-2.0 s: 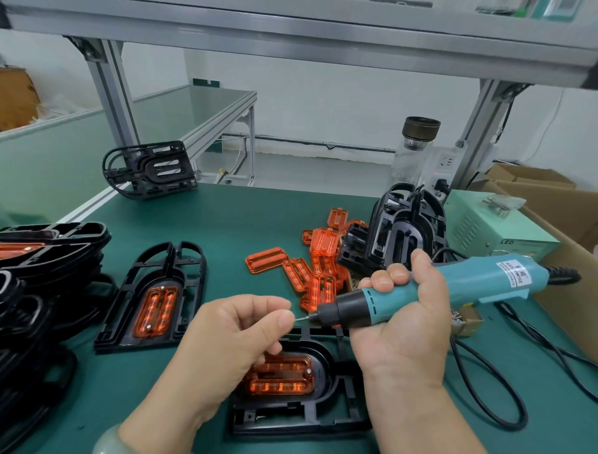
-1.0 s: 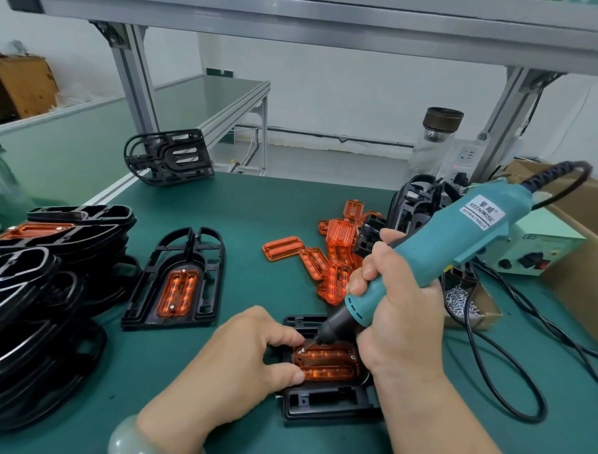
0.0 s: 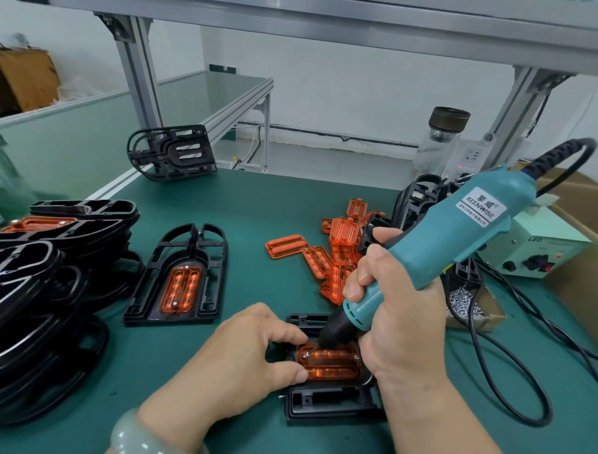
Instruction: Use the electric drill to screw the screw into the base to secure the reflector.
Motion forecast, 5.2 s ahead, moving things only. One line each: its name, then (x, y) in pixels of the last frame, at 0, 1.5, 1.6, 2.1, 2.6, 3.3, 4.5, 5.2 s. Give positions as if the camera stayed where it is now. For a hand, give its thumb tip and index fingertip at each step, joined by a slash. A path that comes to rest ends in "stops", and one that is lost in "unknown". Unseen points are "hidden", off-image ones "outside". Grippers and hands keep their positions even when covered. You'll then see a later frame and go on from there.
teal electric screwdriver: (432, 247) (395, 239) (393, 239) (398, 241) (417, 251) (475, 246) (477, 247) (467, 249)
black base with orange reflector: (336, 370) (333, 371) (334, 371) (333, 371) (333, 372) (344, 371) (318, 337) (249, 291)
left hand: (312, 370)/(311, 334) (318, 367)/(314, 329) (318, 366)/(314, 327) (317, 368)/(311, 330) (314, 370)/(311, 334) (309, 316)/(310, 303) (300, 290)/(304, 276) (217, 267)/(210, 255)
right hand: (366, 250)/(374, 237) (322, 264)/(322, 227) (323, 263)/(326, 241) (325, 268)/(331, 248) (345, 269)/(350, 248) (405, 245)/(408, 229) (421, 250)/(414, 229) (415, 252)/(410, 231)

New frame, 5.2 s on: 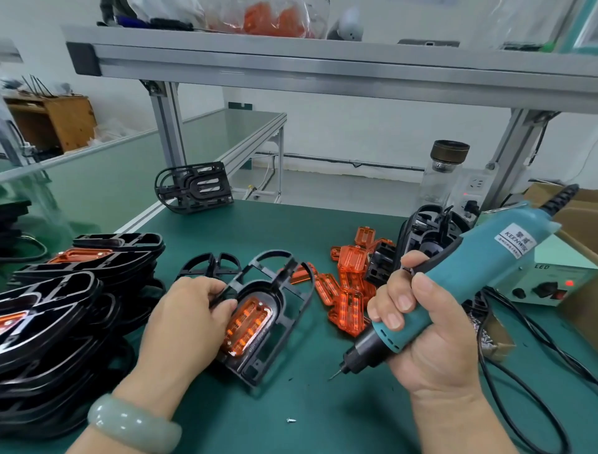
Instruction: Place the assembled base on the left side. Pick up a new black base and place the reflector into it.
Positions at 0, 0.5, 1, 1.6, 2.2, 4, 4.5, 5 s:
teal electric screwdriver: (454, 279) (445, 278) (445, 278) (446, 277) hidden hidden (418, 277) (425, 277)
black base with orange reflector: (260, 316) (222, 289) (207, 289) (202, 301) stops
black plastic base: (197, 189) (197, 189) (197, 189) (197, 189) (197, 189) hidden (283, 218) (313, 234)
left hand: (232, 293)/(226, 282) (191, 284)/(175, 278) (171, 303)/(179, 267) (253, 293)/(249, 268) unknown
right hand: (408, 281)/(402, 262) (396, 284)/(396, 263) (400, 281)/(396, 265) (403, 282)/(397, 264) unknown

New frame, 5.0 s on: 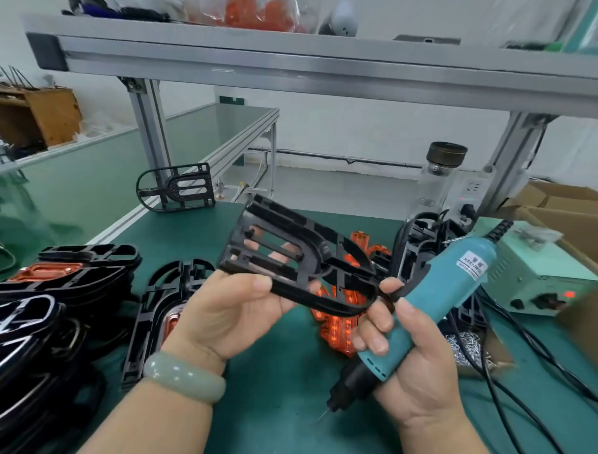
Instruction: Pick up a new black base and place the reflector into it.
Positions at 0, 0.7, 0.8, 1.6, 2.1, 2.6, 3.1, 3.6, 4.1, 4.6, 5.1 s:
teal electric screwdriver: (425, 305) (479, 310) (477, 310) (467, 306) (474, 302) (478, 306) (478, 309) (484, 314) (478, 315) (476, 317) (469, 315)
black plastic base: (301, 257) (332, 378) (344, 418) (323, 426) (322, 431) stops
orange reflector: hidden hidden hidden (344, 330) (344, 330) (336, 321) (344, 315) (329, 356) (291, 372) (292, 417) (299, 420)
left hand: (282, 283)/(304, 234) (298, 332)/(310, 342) (308, 358)/(313, 369) (305, 328)/(298, 306) (326, 373)/(311, 333) (331, 305)/(327, 305) (324, 314)/(341, 308) (305, 341)/(336, 335) (289, 347)/(299, 342) (300, 380)/(297, 393) (314, 385)/(315, 368)
right hand: (403, 318)/(383, 288) (473, 310)/(438, 282) (464, 313)/(428, 285) (453, 316)/(415, 287) (441, 298)/(432, 283) (439, 296)/(428, 281) (455, 313)/(422, 284) (464, 314)/(432, 285) (461, 316)/(428, 284) (458, 316)/(427, 286) (451, 316)/(418, 288)

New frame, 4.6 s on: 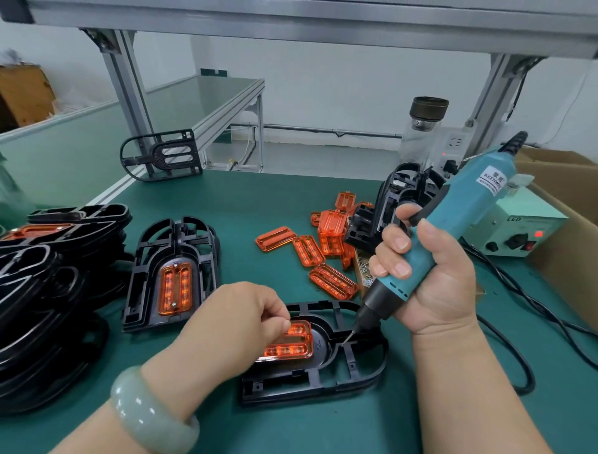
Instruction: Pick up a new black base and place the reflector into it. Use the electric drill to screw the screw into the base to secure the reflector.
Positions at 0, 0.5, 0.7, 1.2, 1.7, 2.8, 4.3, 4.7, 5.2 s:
teal electric screwdriver: (441, 230) (435, 230) (433, 230) (434, 230) (441, 229) (460, 226) (456, 227) (441, 228) (460, 242)
orange reflector: (283, 342) (291, 343) (293, 343) (296, 341) (292, 332) stops
small silver screw: hidden hidden hidden hidden hidden hidden (316, 246) (293, 261) (262, 281)
left hand: (289, 314)/(287, 323) (302, 315)/(303, 303) (289, 325)/(299, 318) (292, 325)/(306, 324) (282, 328)/(292, 327) (370, 265)/(371, 267) (330, 231)/(334, 237) (267, 251)/(276, 240) (265, 265)/(286, 261)
right hand: (423, 228)/(400, 212) (418, 229)/(393, 215) (414, 232)/(388, 215) (417, 230)/(392, 214) (423, 228)/(398, 213) (444, 229)/(414, 213) (439, 222)/(413, 209) (411, 218)/(405, 208) (429, 214)/(428, 209)

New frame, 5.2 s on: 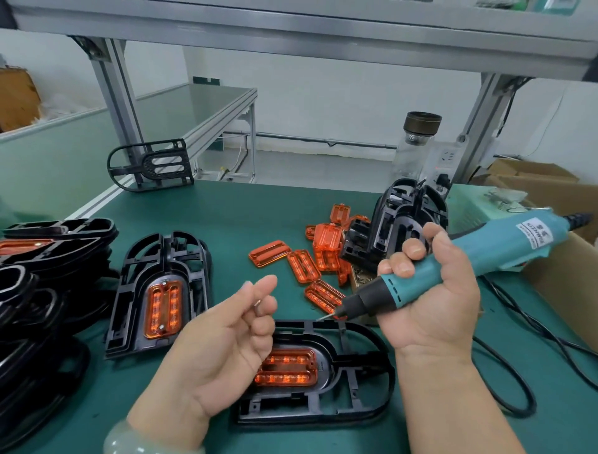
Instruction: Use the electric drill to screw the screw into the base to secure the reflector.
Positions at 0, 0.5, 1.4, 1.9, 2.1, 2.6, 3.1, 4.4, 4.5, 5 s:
teal electric screwdriver: (462, 264) (467, 263) (450, 277) (452, 277) (452, 276) (449, 275) (451, 275) (456, 274) stops
small silver screw: (257, 302) (265, 301) (281, 299) (296, 305) (298, 306) stops
left hand: (260, 286)/(282, 281) (266, 303)/(275, 290) (283, 299)/(296, 302) (296, 310)/(307, 313) (298, 313)/(309, 317) (297, 309)/(305, 314) (301, 310)/(306, 316) (296, 306)/(292, 335) (298, 307)/(292, 334) (298, 312)/(303, 318)
right hand: (430, 234)/(429, 229) (434, 237)/(437, 234) (435, 239)/(430, 244) (440, 242)/(429, 242) (437, 239)/(429, 241) (433, 240)/(426, 241) (431, 238)/(427, 244) (432, 237)/(428, 241) stops

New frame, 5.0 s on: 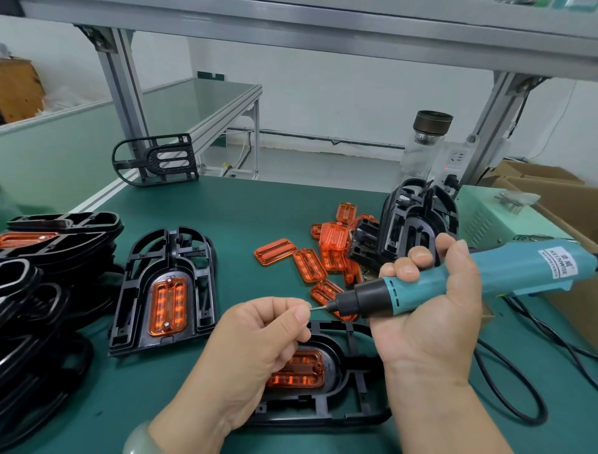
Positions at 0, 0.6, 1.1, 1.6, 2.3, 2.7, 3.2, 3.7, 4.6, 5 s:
teal electric screwdriver: (475, 277) (478, 270) (468, 249) (442, 246) (434, 243) (419, 242) (414, 245) (405, 244) (419, 246) (431, 244)
orange reflector: (295, 370) (295, 370) (308, 370) (309, 370) stops
small silver screw: (310, 309) (325, 323) (331, 348) (324, 359) stops
left hand: (308, 312)/(313, 319) (306, 346)/(305, 350) (316, 360)/(312, 355) (314, 360)/(308, 360) (314, 361)/(309, 357) (314, 357)/(311, 349) (314, 357)/(312, 347) (313, 356)/(306, 348) (317, 351)/(310, 339) (316, 354)/(309, 344)
right hand: (450, 241)/(443, 240) (445, 234)/(449, 242) (414, 232)/(420, 232) (387, 243)/(390, 237) (370, 247)/(374, 241) (351, 264)/(350, 246) (344, 276)/(349, 265) (334, 275)/(342, 264) (348, 269)/(351, 251) (351, 259)/(363, 244)

